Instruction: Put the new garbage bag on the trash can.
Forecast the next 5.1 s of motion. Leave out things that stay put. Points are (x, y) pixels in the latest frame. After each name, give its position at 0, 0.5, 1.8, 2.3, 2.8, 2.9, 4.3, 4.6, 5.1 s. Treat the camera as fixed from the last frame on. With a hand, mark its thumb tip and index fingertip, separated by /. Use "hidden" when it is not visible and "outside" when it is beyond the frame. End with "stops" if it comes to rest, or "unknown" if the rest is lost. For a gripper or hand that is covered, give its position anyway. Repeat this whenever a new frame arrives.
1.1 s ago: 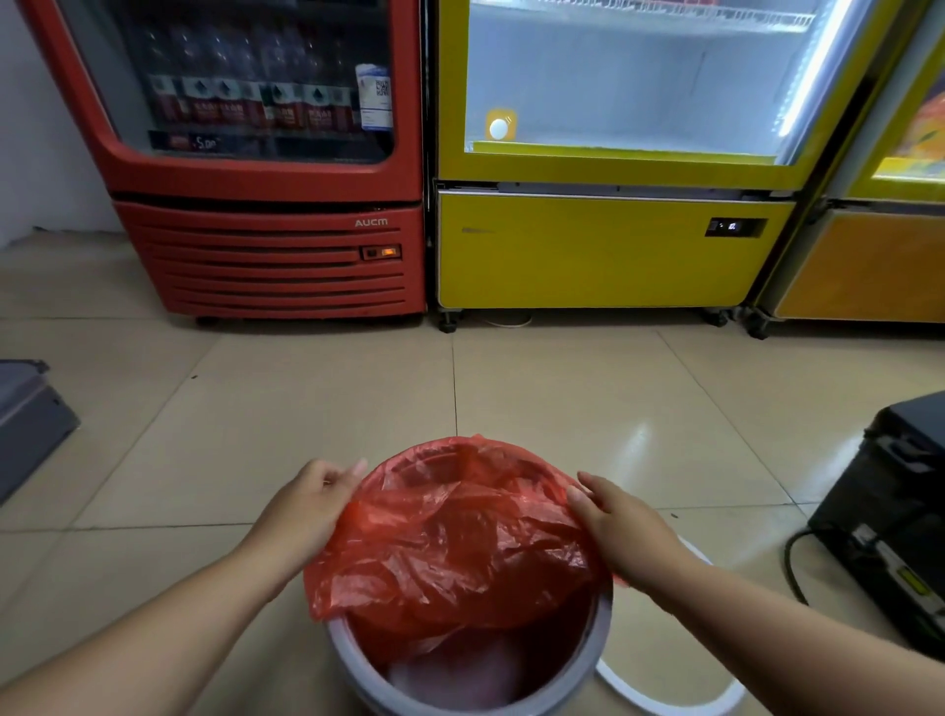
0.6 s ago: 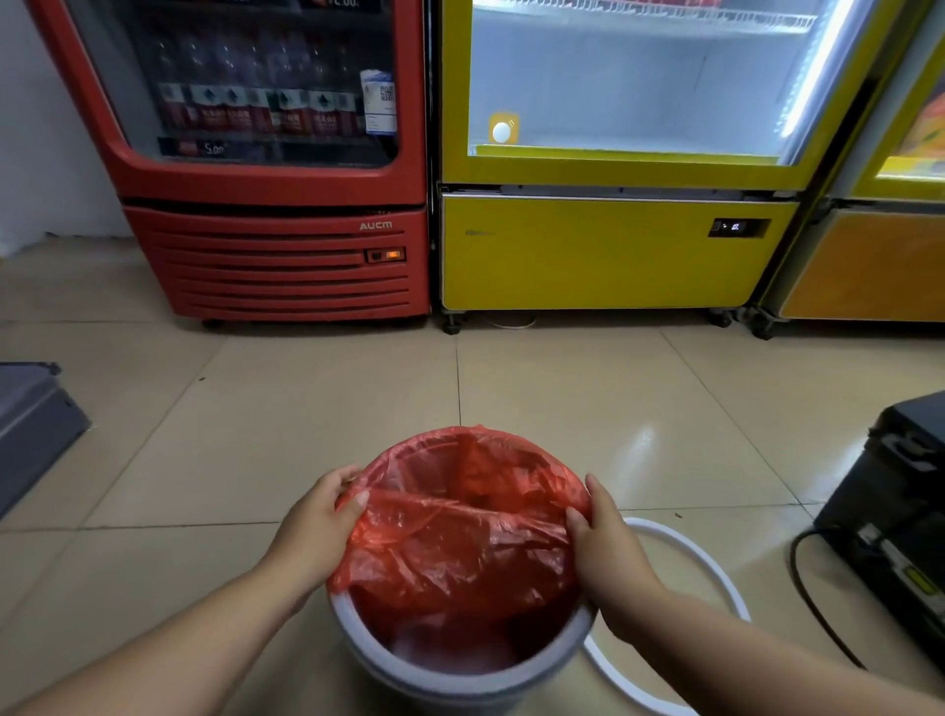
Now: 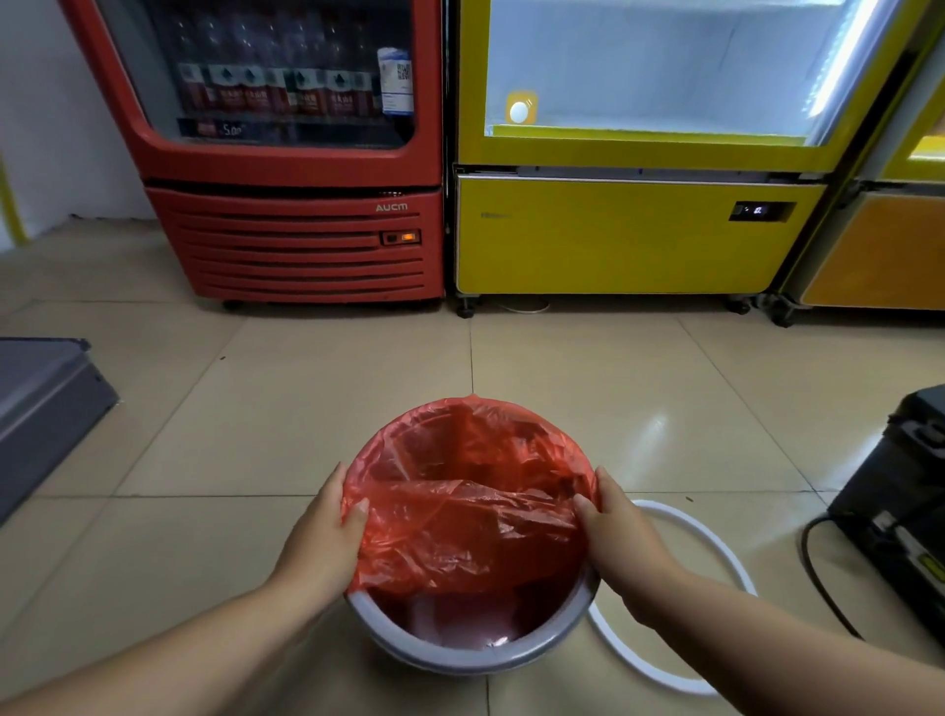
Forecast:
red plastic garbage bag: (470, 502) (460, 467) (462, 476) (450, 487) stops
gray trash can: (470, 561) (460, 535) (450, 549) (450, 549) (450, 549) (450, 549) (450, 549) (452, 531) (452, 530)
left hand: (368, 490)/(375, 459) (361, 446)/(360, 428) (421, 570)/(414, 574) (353, 495)/(350, 524) (359, 440)/(352, 415) (367, 443)/(352, 412) (316, 411)/(321, 405) (412, 408)/(394, 382) (358, 376)/(390, 397)
right hand: (576, 491)/(566, 478) (562, 453)/(558, 460) (534, 578)/(534, 575) (537, 466)/(553, 460) (491, 427)/(488, 397) (490, 426)/(494, 387) (567, 408)/(557, 421) (490, 399)/(494, 384) (513, 370)/(496, 397)

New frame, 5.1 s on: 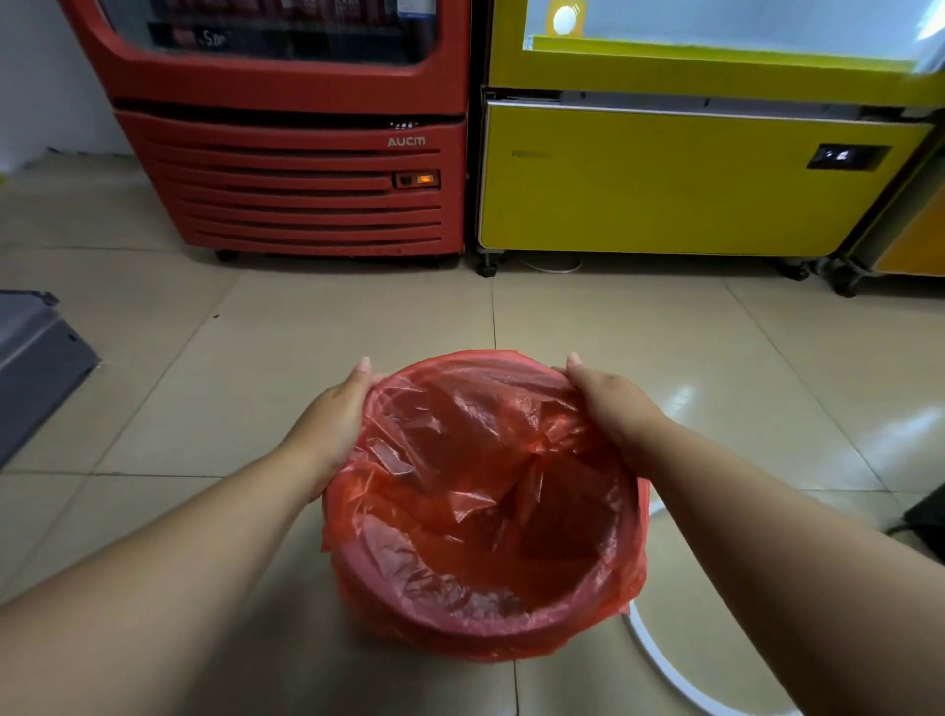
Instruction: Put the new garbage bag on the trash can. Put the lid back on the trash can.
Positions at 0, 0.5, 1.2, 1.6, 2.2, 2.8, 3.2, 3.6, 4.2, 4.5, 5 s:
white plastic ring lid: (723, 613) (723, 613) (723, 613) (708, 607) (774, 461) (548, 348) (485, 461) (486, 487) stops
left hand: (369, 355)/(408, 380) (422, 337)/(405, 328) (746, 432)/(692, 388) (747, 438)/(694, 394) (638, 392)/(603, 360) (398, 271)/(423, 297) (332, 421)/(356, 444) (407, 503)/(360, 402) (381, 583)/(365, 410) (383, 578)/(379, 419) (425, 379)/(415, 353)
right hand: (565, 351)/(539, 384) (730, 447)/(743, 432) (812, 644)/(816, 610) (820, 652)/(816, 660) (862, 522)/(855, 511) (672, 401)/(676, 353) (606, 487)/(625, 469) (569, 548)/(596, 408) (572, 579)/(592, 416) (579, 542)/(586, 420) (523, 381)/(524, 349)

